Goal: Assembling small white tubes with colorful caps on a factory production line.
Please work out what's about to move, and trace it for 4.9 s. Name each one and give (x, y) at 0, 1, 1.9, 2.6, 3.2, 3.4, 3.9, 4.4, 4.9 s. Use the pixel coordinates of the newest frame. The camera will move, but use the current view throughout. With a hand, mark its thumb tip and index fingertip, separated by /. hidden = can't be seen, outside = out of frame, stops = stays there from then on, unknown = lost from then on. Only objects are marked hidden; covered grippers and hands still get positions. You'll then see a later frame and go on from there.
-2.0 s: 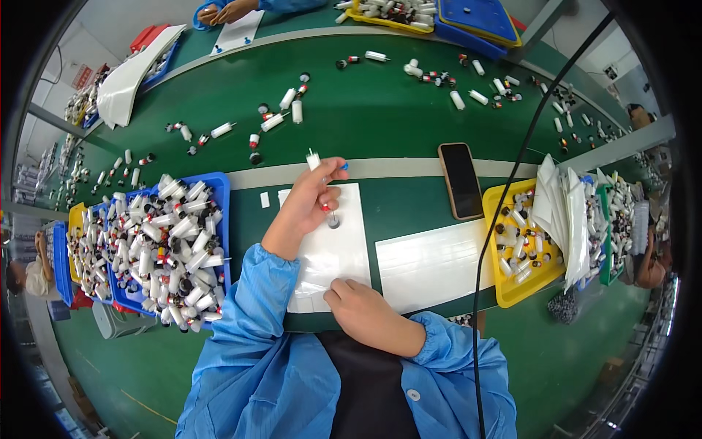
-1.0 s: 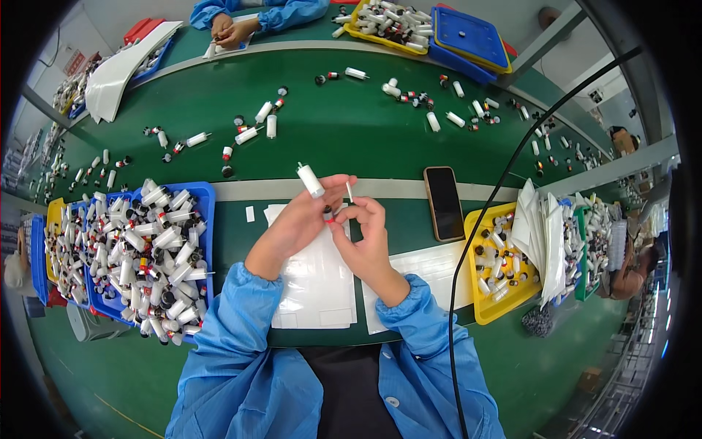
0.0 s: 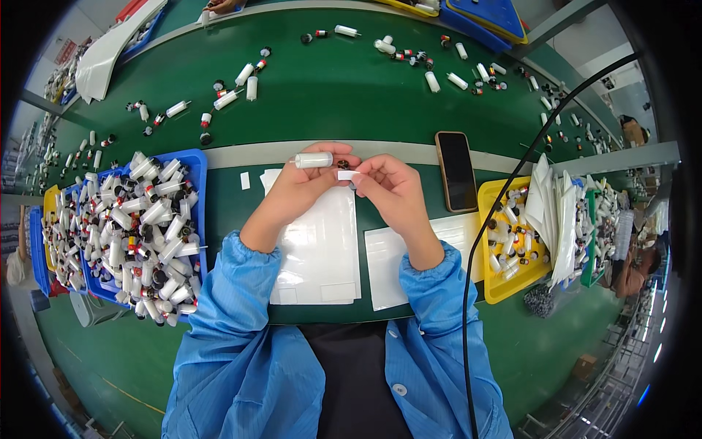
white tube with red and black cap: (314, 160) (315, 179) (314, 175) (312, 179) (316, 189) (321, 190) (267, 97) (277, 79) (277, 79)
left hand: (337, 171)/(348, 149) (344, 180)/(355, 152) (341, 173)/(347, 146) (345, 181)/(349, 161) (354, 189)/(358, 174) (360, 193)/(366, 173) (281, 101)/(282, 86) (227, 70)/(217, 65) (218, 31)/(211, 41)
right hand: (358, 178)/(358, 173) (360, 177)/(364, 167) (362, 184)/(368, 178) (361, 189)/(367, 184) (359, 182)/(363, 192) (361, 181)/(366, 197) (353, 184)/(359, 176) (349, 190)/(356, 183) (348, 194)/(353, 189)

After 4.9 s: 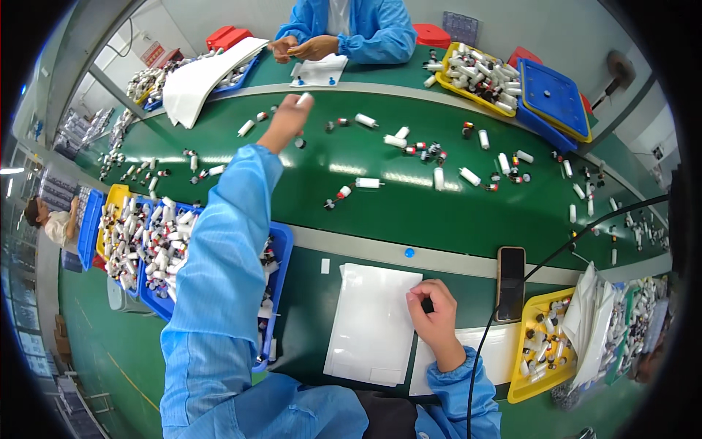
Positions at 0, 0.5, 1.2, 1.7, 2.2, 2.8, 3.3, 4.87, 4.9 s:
white tube with red and black cap: hidden hidden hidden hidden (137, 235) (183, 257) hidden (398, 244) (396, 245)
bunch of white capped tubes: (414, 147) (391, 132) (422, 165) (193, 282) hidden hidden hidden hidden hidden
left hand: (308, 104)/(300, 111) (391, 123)/(377, 129) (395, 174)/(407, 150) (193, 282)/(194, 255) (169, 262)/(155, 242) (200, 267)/(192, 257) (270, 253)/(256, 233) (411, 264)/(420, 243) (410, 262)/(419, 242)
right hand: (411, 295)/(416, 292) (402, 296)/(407, 296) (405, 293)/(410, 292) (405, 291)/(408, 288) (346, 381)/(344, 364) (349, 379)/(347, 372) (346, 379)/(345, 372) (419, 277)/(438, 263) (420, 276)/(438, 263)

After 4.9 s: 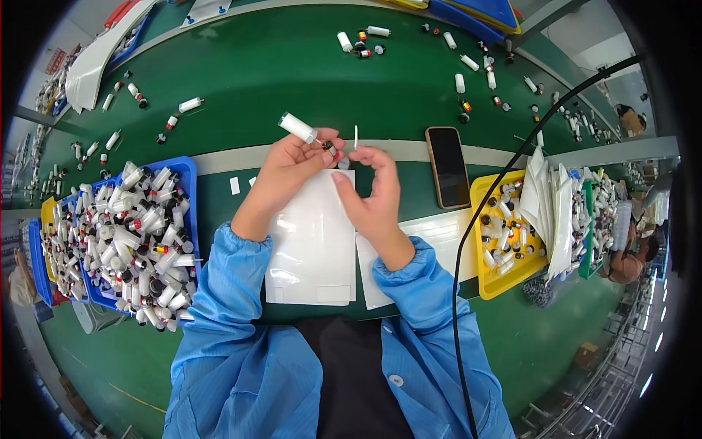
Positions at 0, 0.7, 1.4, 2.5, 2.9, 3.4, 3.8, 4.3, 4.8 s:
white tube with red and black cap: (297, 127) (310, 142) (324, 156) (195, 118) stops
white tube with red and black cap: (344, 42) (344, 42) (344, 42) (281, 34) (299, 134) (319, 140) (308, 141) (313, 153) (312, 152)
small white label: (355, 136) (342, 161) (347, 165) hidden hidden hidden hidden hidden hidden
small white label: hidden hidden hidden hidden hidden (353, 158) (356, 159) (370, 173) (362, 178)
left hand: (329, 155)/(335, 133) (337, 167)/(347, 142) (337, 164)/(349, 141) (280, 41)/(291, 47) (279, 125)/(313, 135) (342, 174)/(347, 147) (333, 174)/(336, 141) (335, 178)/(339, 148) (337, 174)/(342, 144)
right hand: (344, 168)/(360, 148) (351, 159)/(352, 156) (360, 158)/(366, 148) (328, 307)/(326, 294) (338, 245)/(354, 221) (346, 186)/(354, 172) (346, 184)/(363, 166) (358, 182)/(377, 175) (353, 188)/(369, 183)

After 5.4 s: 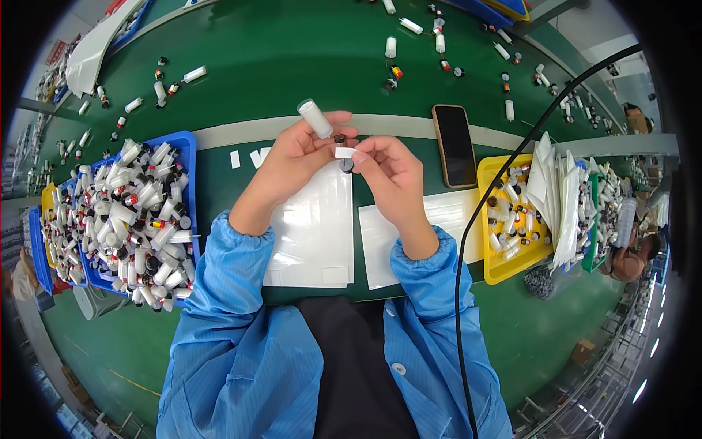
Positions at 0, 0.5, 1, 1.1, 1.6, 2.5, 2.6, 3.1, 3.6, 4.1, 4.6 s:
white tube with red and black cap: (315, 119) (326, 133) (326, 165) (320, 160) (269, 54) stops
white tube with red and black cap: (391, 47) (391, 47) (391, 47) (391, 47) (391, 47) (329, 82) (329, 92) (344, 106) (311, 127) (316, 136) (324, 142)
small white label: hidden hidden hidden hidden hidden (365, 120) (357, 129) (364, 131) (352, 144) (354, 149) (348, 149)
left hand: (336, 150)/(348, 117) (342, 155)/(354, 124) (348, 161)/(364, 129) (341, 154)/(352, 119) (251, 66)/(251, 43) (304, 90)/(339, 97) (307, 105)/(343, 108) (348, 156)/(361, 120) (340, 147)/(345, 117) (339, 146)/(347, 121) (345, 154)/(351, 129)
right hand: (358, 157)/(358, 150) (355, 150)/(357, 146) (359, 149)/(362, 130) (363, 147)/(369, 129) (338, 285)/(332, 275) (339, 164)/(369, 141) (331, 167)/(364, 140) (338, 167)/(369, 142) (346, 166)/(358, 155) (365, 150)/(367, 143) (357, 147)/(361, 144)

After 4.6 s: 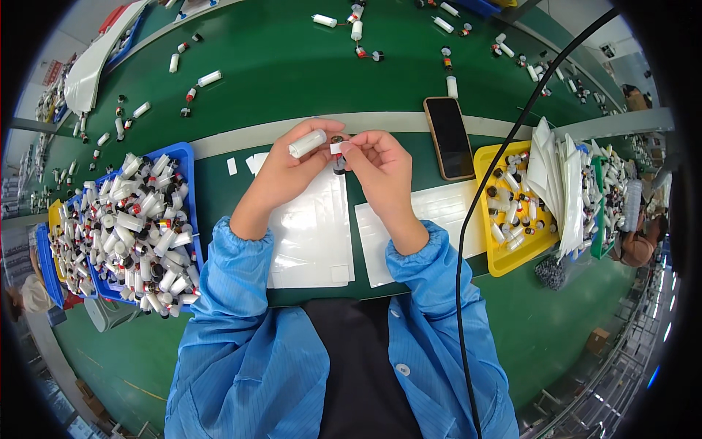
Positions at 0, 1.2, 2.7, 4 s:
white tube with red and black cap: (307, 143) (165, 96) stops
white tube with red and black cap: (356, 31) (328, 28) (308, 104) (329, 119)
small white label: hidden hidden (369, 117) (349, 150)
left hand: (335, 153)/(339, 129) (331, 40)/(313, 37) (336, 143)/(341, 113) (342, 151)/(352, 124)
right hand: (346, 146)/(350, 142) (347, 285)/(337, 267) (349, 158)/(369, 127) (355, 151)/(359, 146)

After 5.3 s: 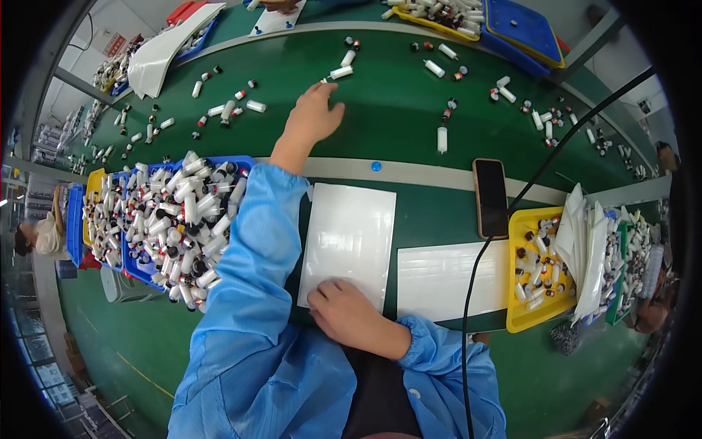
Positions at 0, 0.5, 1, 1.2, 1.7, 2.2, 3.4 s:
white tube with yellow, red and black cap: (348, 58) (335, 41) (380, 158) (398, 150) (381, 158) (371, 149) (388, 179)
small white label: hidden hidden (421, 166) (442, 163) (433, 167) (434, 173) (414, 185)
left hand: (341, 102)/(334, 83) (347, 44)/(334, 43) (363, 135)/(392, 148) (392, 162)/(420, 163) (403, 179)/(416, 164) (400, 171)/(411, 157) (411, 187)/(424, 174)
right hand: (319, 311)/(315, 300) (381, 285)/(382, 279) (386, 208)/(425, 174) (408, 198)/(441, 169) (415, 195)/(436, 172) (424, 193)/(437, 180) (425, 181)/(419, 183)

